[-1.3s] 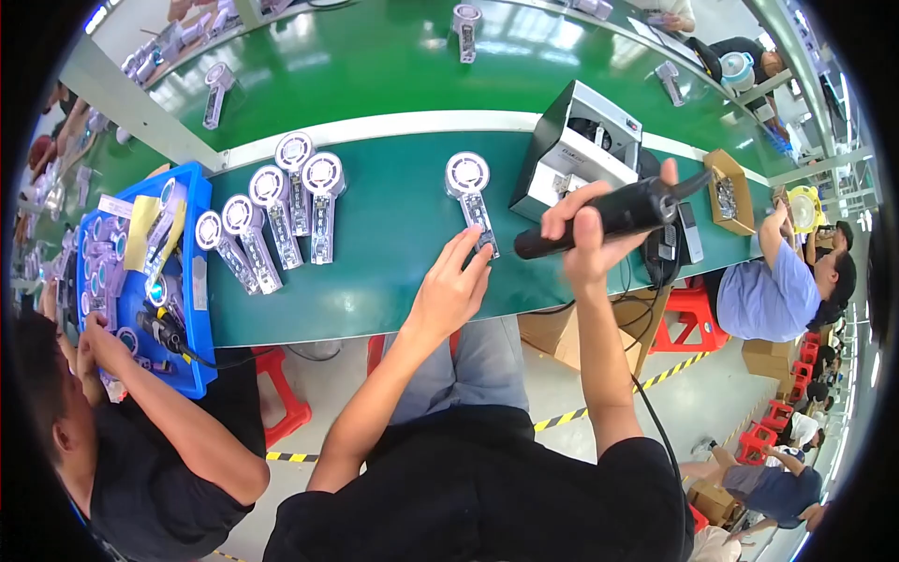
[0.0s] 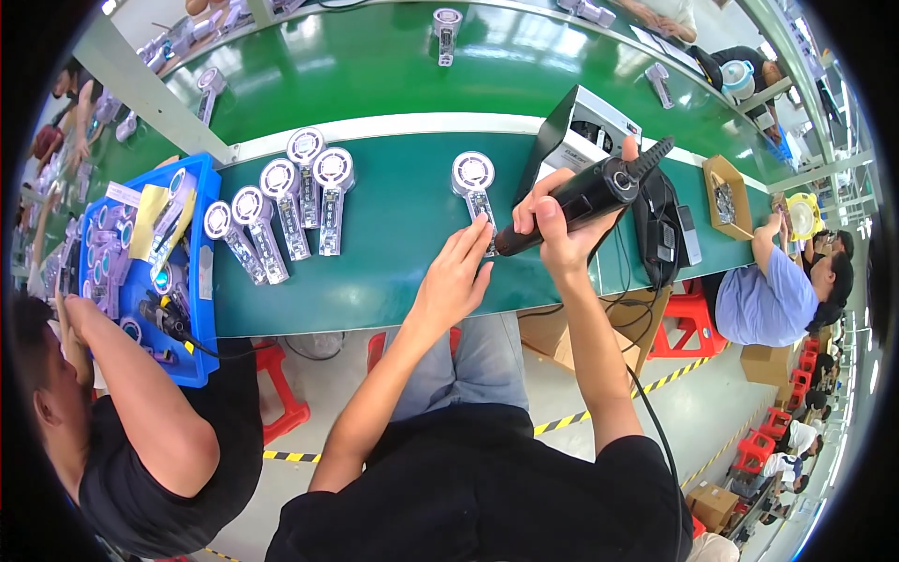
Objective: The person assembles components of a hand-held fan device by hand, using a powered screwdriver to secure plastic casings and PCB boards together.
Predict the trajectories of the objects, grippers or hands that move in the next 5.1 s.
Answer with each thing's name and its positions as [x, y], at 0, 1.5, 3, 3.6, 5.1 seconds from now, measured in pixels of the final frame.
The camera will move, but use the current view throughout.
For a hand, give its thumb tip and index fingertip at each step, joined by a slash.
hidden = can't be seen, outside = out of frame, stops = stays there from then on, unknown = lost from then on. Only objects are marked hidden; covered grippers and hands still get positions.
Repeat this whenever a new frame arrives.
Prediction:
black electric screwdriver: [579, 201] [534, 196] [651, 152] [608, 175] [585, 175]
lilac hand-held fan: [476, 197] [482, 201] [496, 218] stops
left hand: [487, 265]/[491, 227] [489, 257]/[489, 232] [486, 272]/[489, 237] [498, 282]/[500, 245] [496, 283]/[500, 247]
right hand: [534, 197]/[617, 138] [484, 201]/[562, 138] [630, 122]/[688, 95] [585, 147]/[655, 116] [526, 163]/[591, 119]

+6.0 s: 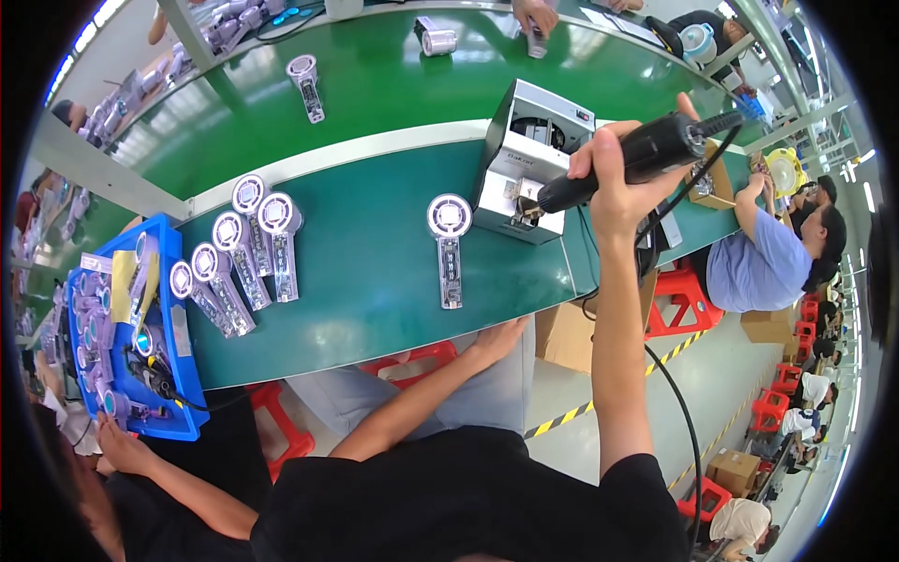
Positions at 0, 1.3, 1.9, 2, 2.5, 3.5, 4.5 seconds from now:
black electric screwdriver: [625, 163] [600, 144] [572, 157] [561, 173] [527, 198] [628, 159] [563, 237]
left hand: [517, 324]/[528, 306] [466, 323]/[466, 298] [468, 313]/[458, 268] [468, 314]/[459, 267] [470, 315]/[463, 269] [464, 296]/[462, 256] [460, 293]/[464, 276]
right hand: [602, 127]/[678, 96] [586, 109]/[648, 71] [576, 111]/[615, 78] [546, 138]/[610, 92] [456, 197]/[545, 125] [591, 120]/[679, 88] [524, 220]/[605, 151]

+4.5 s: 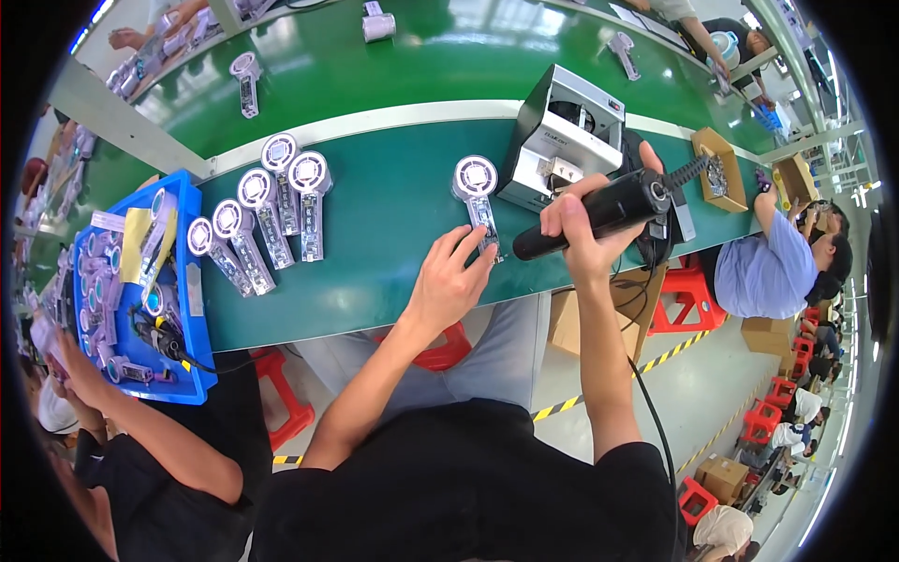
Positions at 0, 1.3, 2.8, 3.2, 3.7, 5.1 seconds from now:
black electric screwdriver: [597, 214] [644, 138] [565, 268] [633, 264] [626, 265] [627, 252]
lilac hand-held fan: [479, 202] [473, 202] [469, 203] [470, 157] [432, 51] [376, 64]
lilac hand-held fan: [310, 201] [310, 201] [310, 201] [310, 201] [310, 201] [443, 207]
left hand: [486, 265]/[492, 249] [489, 270]/[497, 235] [486, 268]/[493, 230] [469, 212]/[474, 182] [424, 93]/[409, 56] [456, 263]/[453, 230]
right hand: [563, 194]/[638, 140] [622, 97]/[682, 80] [513, 256]/[572, 231] [634, 241]/[677, 216] [636, 244]/[671, 223] [626, 226]/[664, 201]

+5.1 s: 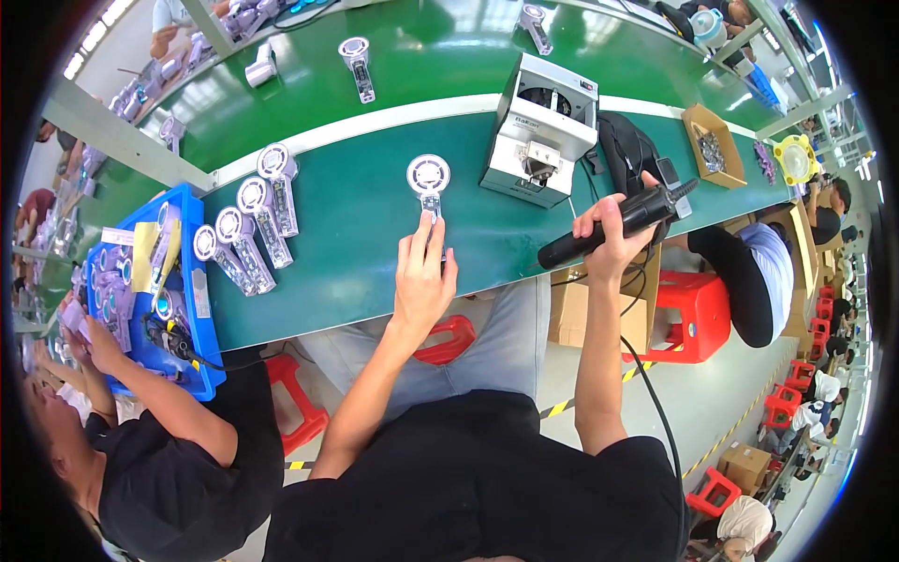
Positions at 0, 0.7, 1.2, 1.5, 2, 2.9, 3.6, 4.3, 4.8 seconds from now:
black electric screwdriver: [612, 228] [692, 141] [599, 108] [593, 103] [513, 135] [533, 137] [595, 99] [470, 134] [457, 140]
lilac hand-held fan: [428, 200] [442, 205] stops
right hand: [607, 200]/[646, 173] [689, 89]/[732, 104] [574, 71]/[619, 46] [577, 61]/[606, 37] [476, 119]/[520, 72] [500, 118]/[545, 81] [572, 60]/[603, 39] [419, 134]/[459, 82] [409, 144]/[440, 103]

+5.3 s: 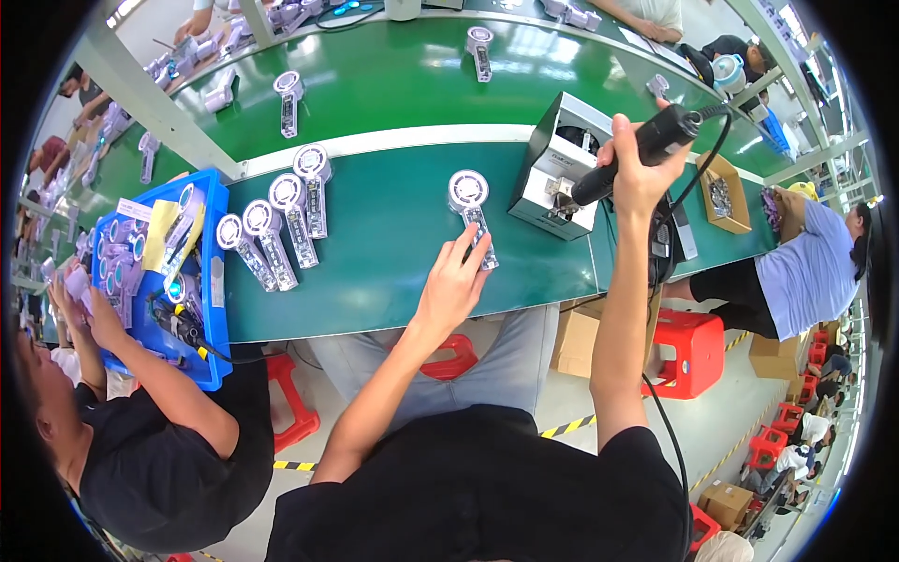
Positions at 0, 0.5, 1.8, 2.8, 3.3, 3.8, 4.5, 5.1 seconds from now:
black electric screwdriver: [635, 155] [623, 155] [570, 229] [634, 153] [594, 189] [555, 219] [547, 249] [611, 237]
lilac hand-held fan: [473, 215] [480, 214] [481, 213] [479, 217] [478, 215] [477, 214] [474, 212] [444, 52]
left hand: [482, 273]/[489, 239] [488, 270]/[491, 251] [489, 268]/[492, 252] [491, 270]/[494, 235] [489, 268]/[494, 235] [488, 270]/[492, 238] [481, 268]/[491, 235] [430, 81]/[424, 56]
right hand: [616, 117]/[656, 102] [601, 121]/[635, 100] [524, 225]/[558, 194] [611, 119]/[661, 93] [578, 161]/[625, 116] [506, 217]/[559, 156] [489, 249]/[532, 211] [584, 240]/[628, 210]

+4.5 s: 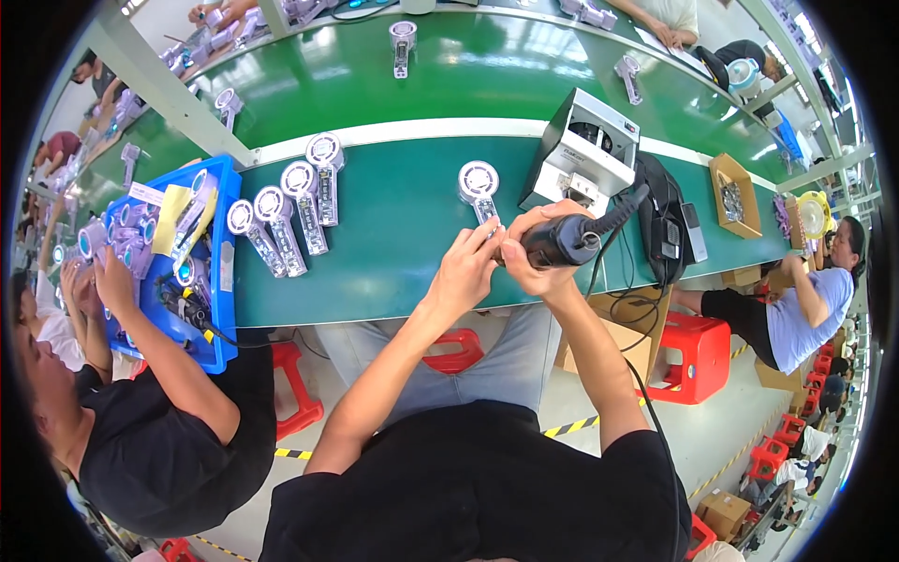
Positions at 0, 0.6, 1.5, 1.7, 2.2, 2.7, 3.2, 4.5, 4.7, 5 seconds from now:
black electric screwdriver: [555, 243] [619, 234] [633, 152] [626, 144] [585, 186] [568, 194] [593, 188] [631, 149] [623, 143] [597, 167]
lilac hand-held fan: [483, 204] [458, 47] [415, 52] stops
lilac hand-held fan: [402, 46] [402, 46] [491, 220] [505, 231] [502, 232] [502, 231] [502, 230] [501, 216] stops
left hand: [489, 262]/[501, 229] [445, 76]/[439, 51] [482, 273]/[493, 242] [506, 283]/[510, 251] [513, 285]/[508, 251] unknown
right hand: [497, 242]/[541, 205] [592, 237]/[637, 208] [664, 123]/[630, 110] [662, 99]/[626, 101] [636, 175]/[589, 145] [586, 208]/[557, 166] [639, 196]/[599, 156] [686, 124]/[634, 110] [681, 103]/[627, 103] [666, 152]/[595, 125]

